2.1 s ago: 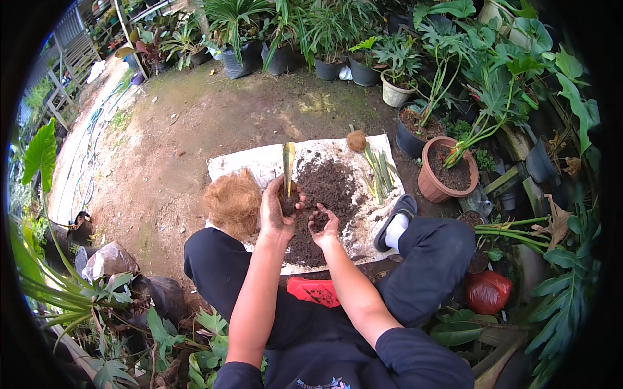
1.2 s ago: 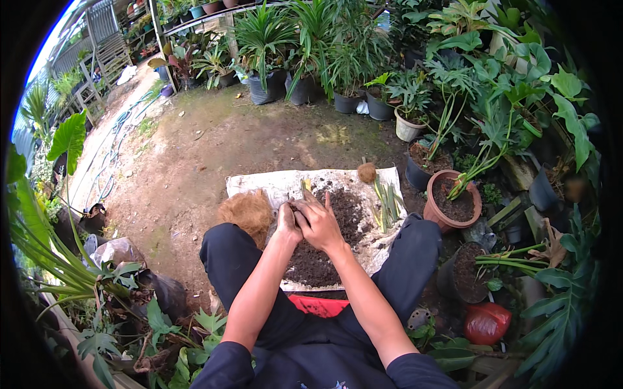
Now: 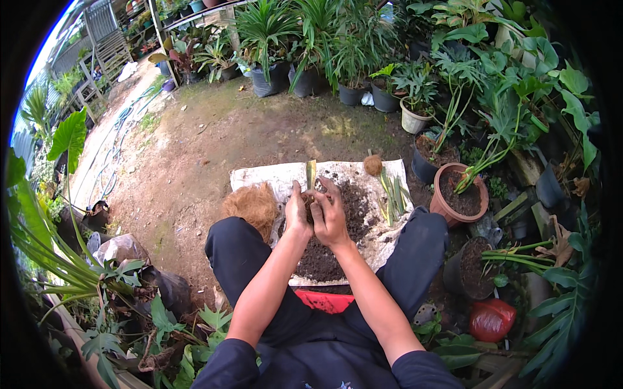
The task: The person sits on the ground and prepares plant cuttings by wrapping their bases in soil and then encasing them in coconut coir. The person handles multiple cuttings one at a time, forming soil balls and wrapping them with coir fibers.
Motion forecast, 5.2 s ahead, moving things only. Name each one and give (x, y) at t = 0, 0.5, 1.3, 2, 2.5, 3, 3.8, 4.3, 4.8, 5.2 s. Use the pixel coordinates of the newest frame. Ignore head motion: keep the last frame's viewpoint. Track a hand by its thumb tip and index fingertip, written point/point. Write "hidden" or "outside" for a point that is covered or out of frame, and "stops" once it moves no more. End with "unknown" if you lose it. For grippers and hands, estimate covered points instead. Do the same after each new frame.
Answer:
snake plant cutting with soil ball: (310, 194) (309, 194) (319, 195) (325, 198) (334, 196) (339, 201) (321, 192) (340, 204) (335, 188) (309, 194)
left hand: (295, 182)/(312, 188) (293, 179)/(311, 188) (297, 190)/(315, 195) (305, 192)/(320, 195) (327, 193)/(331, 190) (341, 203)/(334, 189) (315, 189)/(319, 188) (345, 210)/(342, 195) (326, 188)/(330, 182) (297, 183)/(311, 185)
right hand: (309, 204)/(312, 188) (312, 198)/(316, 177) (309, 207)/(309, 208) (304, 216)/(308, 207) (346, 185)/(314, 184) (347, 186)/(331, 189) (329, 192)/(314, 192) (344, 185)/(331, 197) (358, 181)/(340, 174) (317, 196)/(313, 183)

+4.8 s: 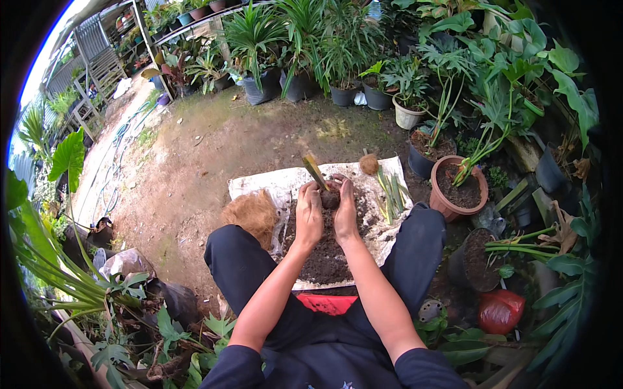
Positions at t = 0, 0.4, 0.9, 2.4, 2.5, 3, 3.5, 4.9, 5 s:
snake plant cutting with soil ball: (326, 191) (302, 198) (304, 197) (312, 198) (309, 198) (303, 205) (316, 211) (299, 202) (300, 205)
left hand: (316, 191)/(321, 185) (289, 189)/(303, 190) (284, 182)/(309, 194) (289, 193)/(310, 195) (288, 190)/(312, 191) (283, 201)/(303, 202) (296, 209)/(314, 208) (294, 202)/(305, 201) (291, 200)/(304, 200)
right hand: (348, 182)/(331, 176) (308, 200)/(304, 188) (302, 208)/(299, 191) (297, 213)/(301, 208) (296, 214)/(303, 201) (297, 226)/(300, 215) (328, 199)/(303, 196) (305, 202)/(297, 186) (318, 195)/(307, 183)

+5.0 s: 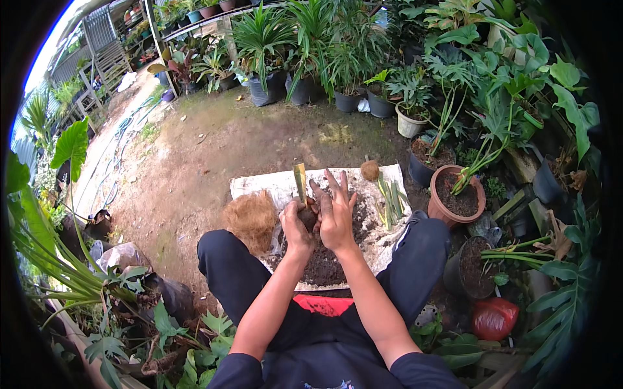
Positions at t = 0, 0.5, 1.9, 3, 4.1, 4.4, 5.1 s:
left hand: (296, 200)/(308, 201) (302, 190)/(314, 187) (276, 193)/(299, 197) (292, 199)/(311, 205) (287, 193)/(301, 200) (283, 192)/(306, 199) (289, 201)/(304, 200)
right hand: (323, 196)/(312, 185) (334, 197)/(327, 183) (296, 214)/(295, 195) (304, 215)/(308, 208) (301, 217)/(302, 200) (310, 213)/(303, 203) (295, 225)/(298, 217)

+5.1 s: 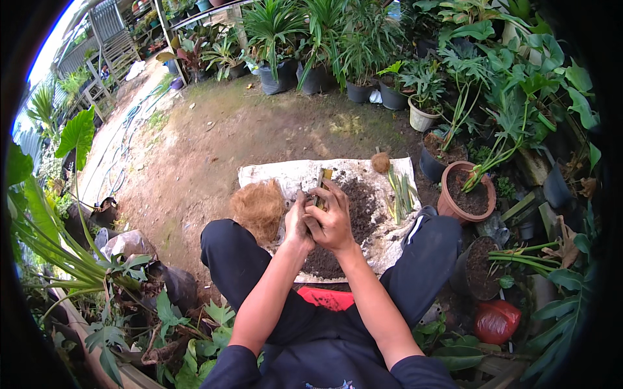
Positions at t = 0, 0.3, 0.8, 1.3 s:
snake plant cutting with soil ball: (317, 198) (321, 199) (342, 204) (312, 194)
left hand: (297, 191)/(313, 191) (311, 189)/(323, 185) (344, 215)/(342, 199) (300, 190)/(322, 187)
right hand: (303, 216)/(306, 208) (346, 190)/(327, 182) (348, 187)/(337, 195) (321, 203)/(317, 186)

